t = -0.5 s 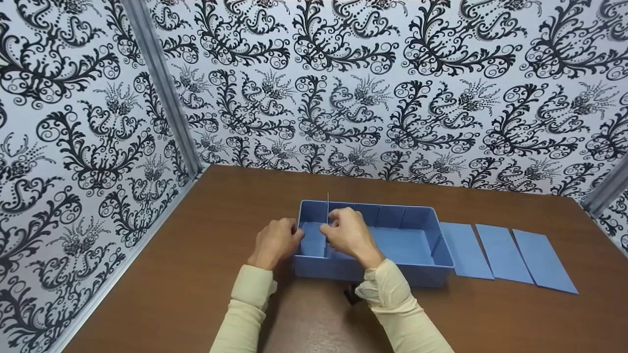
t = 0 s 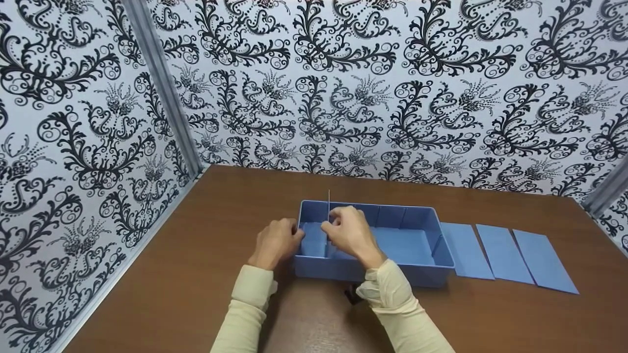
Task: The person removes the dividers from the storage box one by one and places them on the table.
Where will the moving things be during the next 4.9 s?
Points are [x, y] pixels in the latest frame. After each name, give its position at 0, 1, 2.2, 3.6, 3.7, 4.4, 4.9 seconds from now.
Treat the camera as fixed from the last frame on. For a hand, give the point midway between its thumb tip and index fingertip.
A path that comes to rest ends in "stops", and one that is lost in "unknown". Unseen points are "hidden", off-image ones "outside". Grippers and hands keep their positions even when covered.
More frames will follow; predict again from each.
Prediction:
blue plastic divider: [328, 220] [330, 215] [364, 209] [440, 209] [441, 211] [434, 230] [431, 237]
left hand: [302, 236] [301, 236] [301, 235] [279, 232] stops
right hand: [325, 225] [329, 215] [377, 206] [459, 210] [461, 212] [452, 229] [447, 239]

